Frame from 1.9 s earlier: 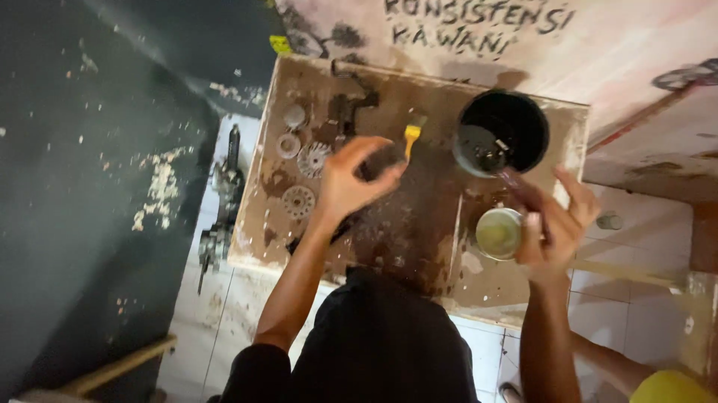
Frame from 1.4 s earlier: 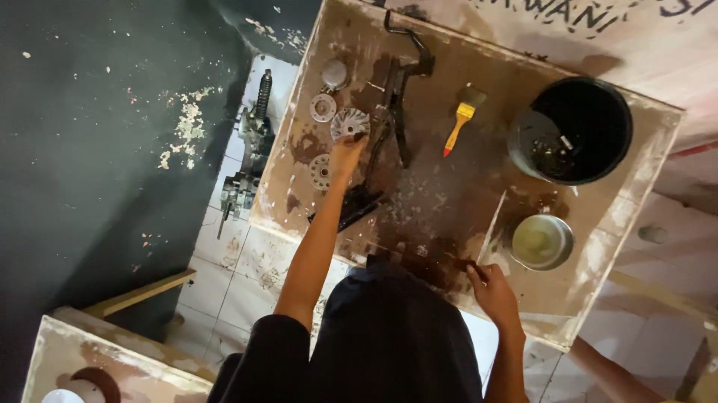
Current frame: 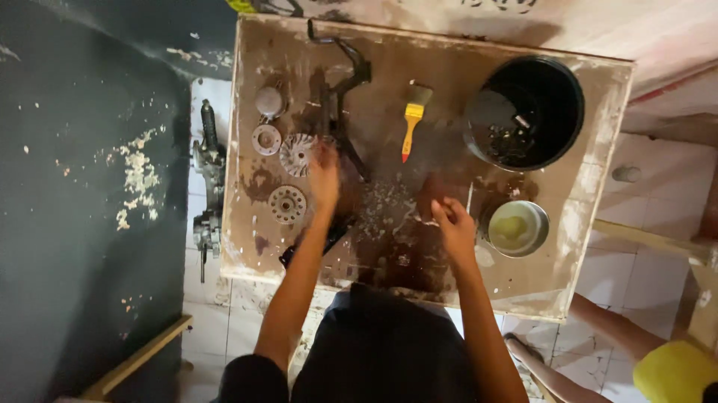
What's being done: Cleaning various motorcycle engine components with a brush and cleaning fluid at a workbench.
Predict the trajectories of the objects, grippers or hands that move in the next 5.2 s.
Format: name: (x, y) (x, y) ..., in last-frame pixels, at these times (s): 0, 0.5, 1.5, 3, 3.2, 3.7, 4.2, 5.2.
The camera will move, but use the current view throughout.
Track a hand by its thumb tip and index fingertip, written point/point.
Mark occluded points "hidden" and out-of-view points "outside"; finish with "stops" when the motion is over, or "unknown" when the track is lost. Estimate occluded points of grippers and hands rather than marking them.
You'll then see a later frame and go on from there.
yellow paintbrush with red tip: (413, 116) (413, 116) (410, 123) (491, 216) (520, 264) (515, 284) (513, 283) (543, 254)
finned metal pulley disc: (298, 154) (298, 154) (298, 154) (298, 154) (298, 154) (298, 154) (308, 160) (446, 255)
reddish-brown sandpaper piece: (433, 199) (425, 181) (438, 189) stops
left hand: (332, 152)/(303, 147) (415, 187)/(410, 184) (411, 148)/(394, 143) (391, 201)/(391, 201) (329, 205)/(331, 201) (301, 175)/(283, 169) (305, 161)/(293, 166) (447, 213)/(480, 224)
right hand: (435, 205)/(440, 200) (428, 188)/(436, 185) (439, 186)/(443, 189) (491, 226)/(499, 223) (529, 274)/(534, 280) (534, 297)/(535, 303) (528, 291)/(515, 296) (562, 269)/(563, 273)

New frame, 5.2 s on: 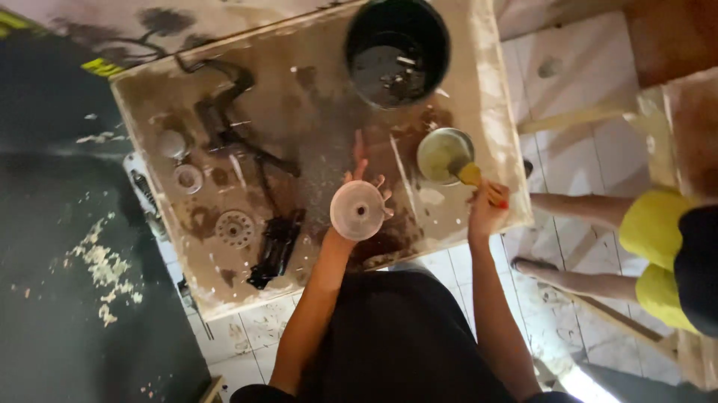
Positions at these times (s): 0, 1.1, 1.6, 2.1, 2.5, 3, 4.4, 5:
yellow paintbrush with red tip: (471, 176) (474, 160) (402, 159) (342, 257) (366, 198) (358, 243) (374, 218) (359, 205)
finned metal pulley disc: (358, 210) (372, 179) (341, 199) (326, 210) (318, 221) (305, 225) (298, 217) (311, 217)
left hand: (344, 173)/(377, 169) (327, 156)/(359, 131) (295, 175)/(321, 138) (272, 187)/(307, 145) (266, 192)/(299, 151) (249, 204)/(277, 157) (245, 201)/(264, 151) (255, 198)/(283, 148)
right hand: (484, 181)/(487, 184) (497, 174)/(487, 182) (431, 165)/(419, 174) (361, 263)/(369, 256) (384, 212)/(377, 217) (391, 240)/(393, 236) (413, 215)/(407, 220) (401, 206)/(400, 203)

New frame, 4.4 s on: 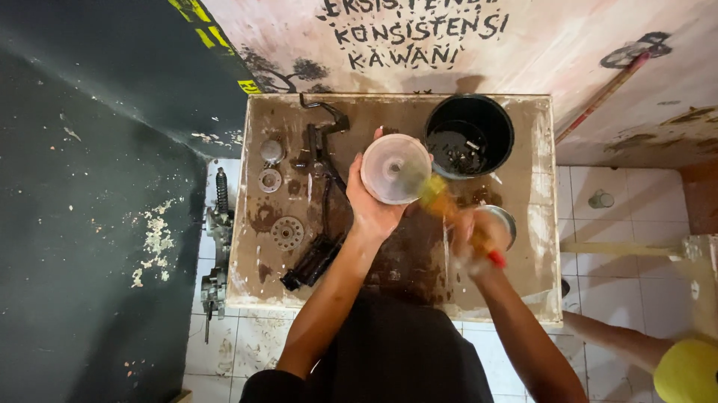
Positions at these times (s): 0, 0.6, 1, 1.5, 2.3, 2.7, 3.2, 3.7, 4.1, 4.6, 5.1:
yellow paintbrush with red tip: (440, 201) (425, 200) (410, 208) (413, 206) (461, 180) (425, 214) (455, 182) (424, 209) (455, 167) (420, 201) (413, 208)
finned metal pulley disc: (396, 169) (404, 173) (407, 178) (406, 175) (395, 168) (397, 171) (402, 174) (403, 174) (405, 174) (409, 175) (413, 176)
left hand: (359, 154)/(384, 127) (367, 154)/(395, 131) (367, 157)/(401, 137) (359, 154)/(398, 132) (356, 153)/(382, 127) (358, 155)/(384, 130) (363, 156)/(391, 131) (363, 153)/(393, 130) (367, 150)/(401, 130) (371, 150)/(403, 133) (369, 151)/(407, 133)
right hand: (471, 204)/(464, 211) (459, 208)/(457, 206) (423, 228)/(427, 226) (446, 215)/(441, 217) (474, 203)/(471, 208) (453, 229)/(443, 236) (477, 206)/(476, 209) (442, 225)/(439, 228) (472, 188)/(469, 188) (433, 222)/(436, 221) (452, 208)/(442, 215)

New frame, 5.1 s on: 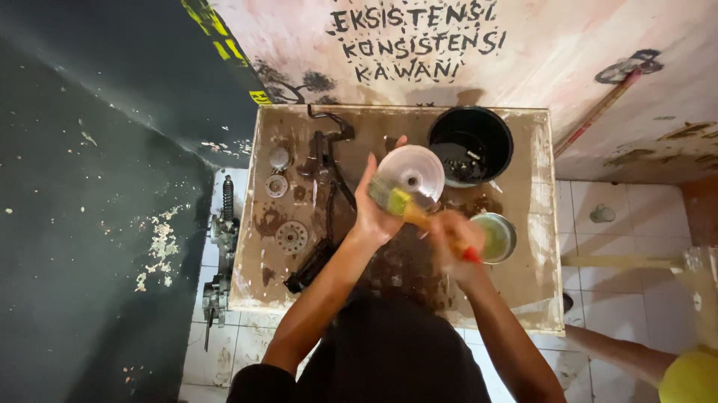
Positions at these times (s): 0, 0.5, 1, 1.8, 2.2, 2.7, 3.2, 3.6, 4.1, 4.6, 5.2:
yellow paintbrush with red tip: (411, 210) (453, 185) (434, 213) (422, 207) (417, 212) (424, 198) (440, 194) (449, 185) (424, 210) (424, 212) (423, 222)
finned metal pulley disc: (411, 179) (405, 177) (393, 168) (401, 173) (403, 174) (406, 181) (396, 172) (393, 170) (400, 174) stops
left hand: (369, 155)/(405, 138) (364, 151)/(401, 134) (353, 151)/(385, 130) (363, 152)/(399, 132) (365, 151)/(404, 134) (371, 157)/(406, 142) (358, 150)/(397, 129) (352, 153)/(387, 128) (362, 153)/(398, 131) stops
right hand: (449, 210)/(439, 217) (473, 206)/(465, 209) (474, 212)/(468, 213) (458, 206)/(450, 209) (435, 229)/(437, 229) (451, 199)/(443, 205) (450, 213)/(443, 217) (472, 201)/(467, 205) (440, 228)/(439, 231) (464, 219)/(454, 221) (456, 223)/(451, 234)

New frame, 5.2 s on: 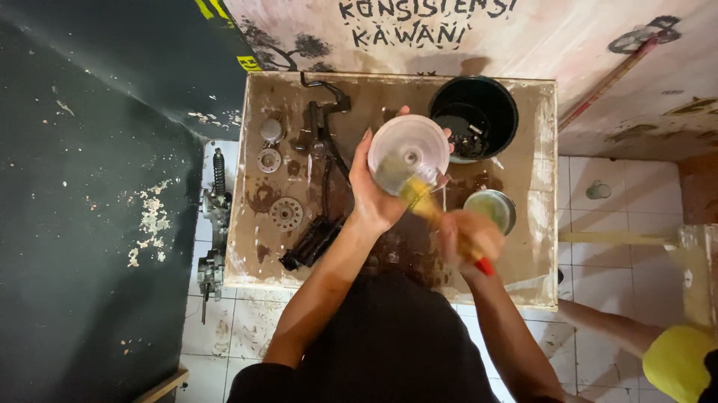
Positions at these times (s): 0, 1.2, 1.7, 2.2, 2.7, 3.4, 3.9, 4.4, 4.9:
yellow paintbrush with red tip: (426, 205) (447, 180) (453, 165) (419, 207) (454, 177) (421, 210) (459, 174) (432, 216) (436, 212)
finned metal pulley disc: (408, 156) (408, 160) (410, 162) (402, 159) (401, 164) (401, 174) (404, 175) (404, 177) (406, 182)
left hand: (366, 129)/(409, 109) (365, 132)/(414, 115) (369, 134)/(414, 119) (361, 134)/(403, 115) (362, 141)/(401, 121) (364, 152)/(402, 133) (369, 155)/(404, 137) stops
right hand: (461, 207)/(454, 218) (480, 186)/(473, 189) (467, 186)/(461, 190) (451, 215)/(450, 223) (488, 192)/(480, 193) (458, 214)/(454, 221) (478, 197)/(473, 207) (452, 228)/(452, 233) (471, 215)/(457, 227)

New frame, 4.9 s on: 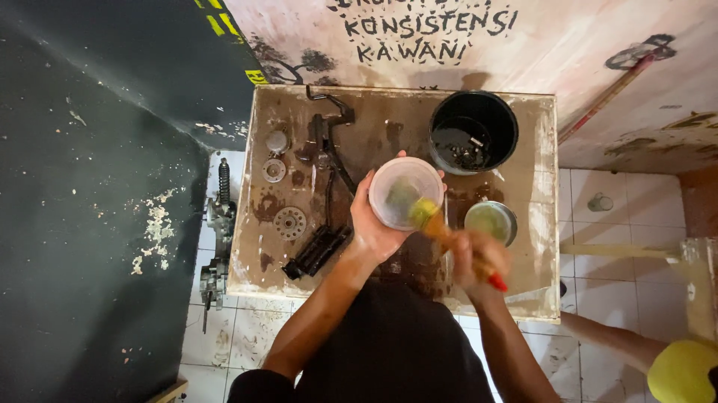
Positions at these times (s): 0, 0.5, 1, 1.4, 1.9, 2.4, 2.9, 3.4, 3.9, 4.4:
yellow paintbrush with red tip: (435, 224) (462, 195) (445, 225) (470, 229) (451, 200) (414, 210) (452, 187) (420, 210) (444, 196) (425, 207)
finned metal pulley disc: (406, 194) (408, 188) (402, 190) (395, 178) (397, 179) (398, 174) (405, 182) (402, 182) (401, 184) (404, 188)
left hand: (373, 169)/(408, 150) (375, 165)/(405, 146) (370, 165)/(415, 151) (381, 162)/(379, 154) (357, 160)/(394, 131) (351, 160)/(392, 132) (367, 163)/(402, 141) (367, 160)/(399, 142) (372, 160)/(406, 145) (375, 158)/(413, 149)
right hand: (470, 227)/(456, 238) (484, 218)/(470, 224) (479, 247)/(475, 244) (514, 257)/(497, 243) (473, 215)/(466, 222) (443, 227)/(438, 227) (473, 203)/(451, 205) (445, 213)/(446, 220) (447, 223)/(441, 223) (440, 216)/(430, 225)

